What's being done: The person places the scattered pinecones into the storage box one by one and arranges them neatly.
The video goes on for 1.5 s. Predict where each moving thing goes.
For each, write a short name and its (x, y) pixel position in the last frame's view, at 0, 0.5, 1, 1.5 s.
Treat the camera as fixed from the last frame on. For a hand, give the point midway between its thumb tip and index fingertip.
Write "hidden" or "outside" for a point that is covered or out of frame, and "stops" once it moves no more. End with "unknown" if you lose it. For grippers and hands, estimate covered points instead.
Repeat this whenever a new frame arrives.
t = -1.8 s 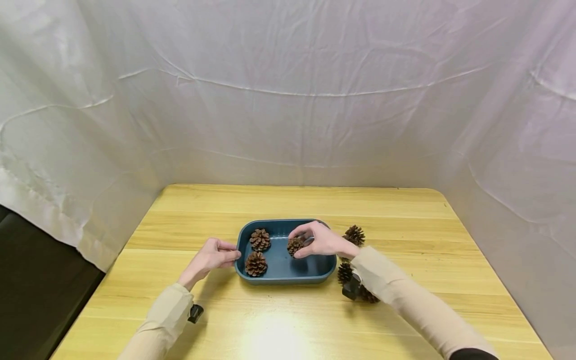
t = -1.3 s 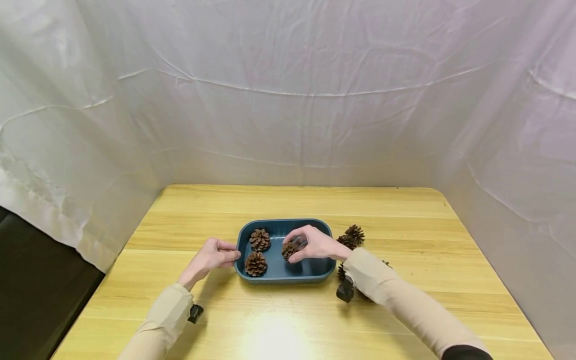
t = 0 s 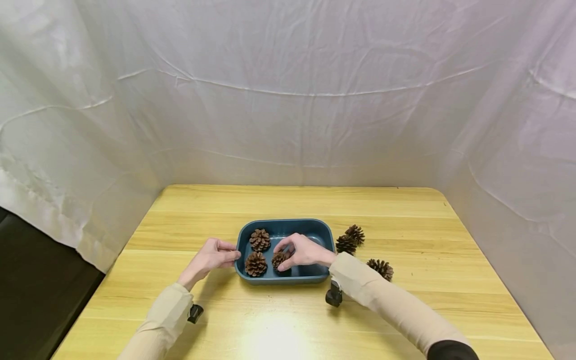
right hand: (277, 263) (279, 261) (281, 258) (286, 248)

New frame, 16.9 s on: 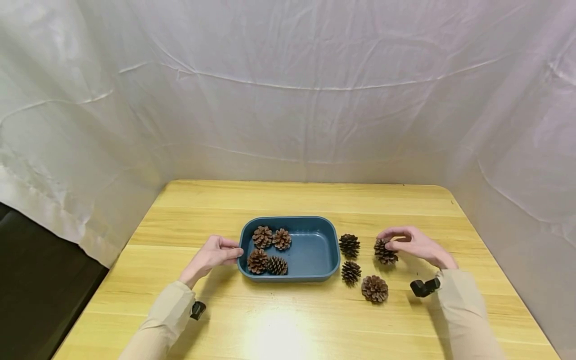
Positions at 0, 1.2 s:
brown pinecone: (386, 251) (359, 234)
right hand: (383, 242) (360, 227)

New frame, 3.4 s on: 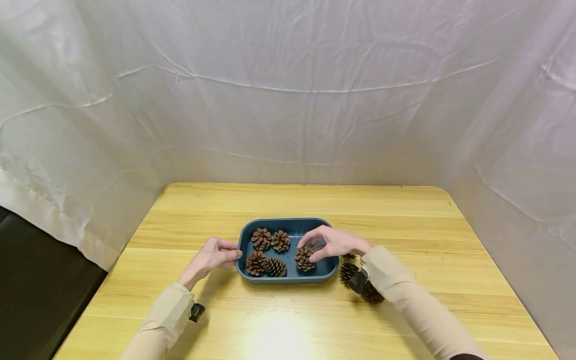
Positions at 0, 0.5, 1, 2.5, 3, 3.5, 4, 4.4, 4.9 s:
brown pinecone: (306, 259) (302, 264) (299, 266) stops
right hand: (305, 255) (301, 261) (299, 265) (296, 262) (297, 261) (318, 245) (364, 254) (374, 271) (374, 282)

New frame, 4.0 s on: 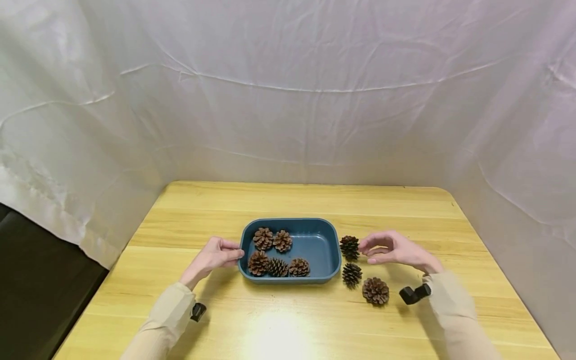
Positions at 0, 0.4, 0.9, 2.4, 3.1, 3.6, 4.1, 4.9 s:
large round brown pinecone: (375, 291) (375, 291) (376, 291) (375, 283) (371, 270) (363, 261) (354, 251) (330, 241)
right hand: (366, 255) (377, 272) (376, 283) (378, 275) (374, 264) (368, 255) (358, 246) (334, 237)

